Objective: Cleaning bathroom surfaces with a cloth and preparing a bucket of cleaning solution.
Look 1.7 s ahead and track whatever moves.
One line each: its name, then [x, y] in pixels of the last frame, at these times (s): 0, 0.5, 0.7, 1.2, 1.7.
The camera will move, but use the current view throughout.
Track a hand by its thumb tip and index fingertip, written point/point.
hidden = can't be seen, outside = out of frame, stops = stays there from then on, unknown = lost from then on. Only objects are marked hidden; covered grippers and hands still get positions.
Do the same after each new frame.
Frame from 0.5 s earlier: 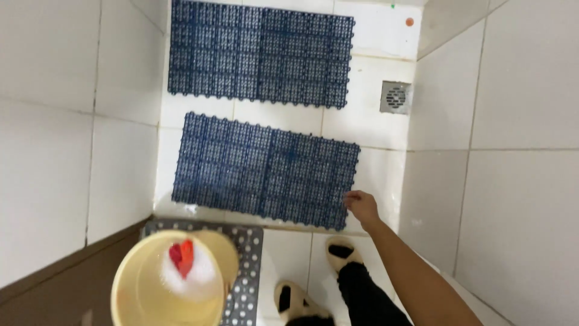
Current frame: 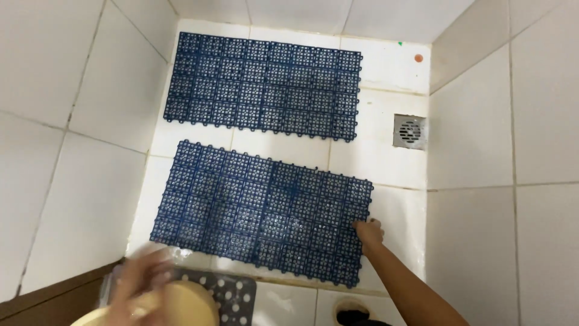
blue plastic grid mat: [263, 213] [252, 209] [248, 201] [269, 110] [261, 88]
left hand: [204, 274]/[201, 239] [226, 245]/[230, 251] [232, 243]/[233, 240] [235, 176]/[232, 174] [251, 158]/[254, 160]
right hand: [354, 226]/[370, 224] [348, 213]/[346, 210] [344, 201]/[351, 193] [402, 134]/[419, 128] [368, 128]/[375, 123]

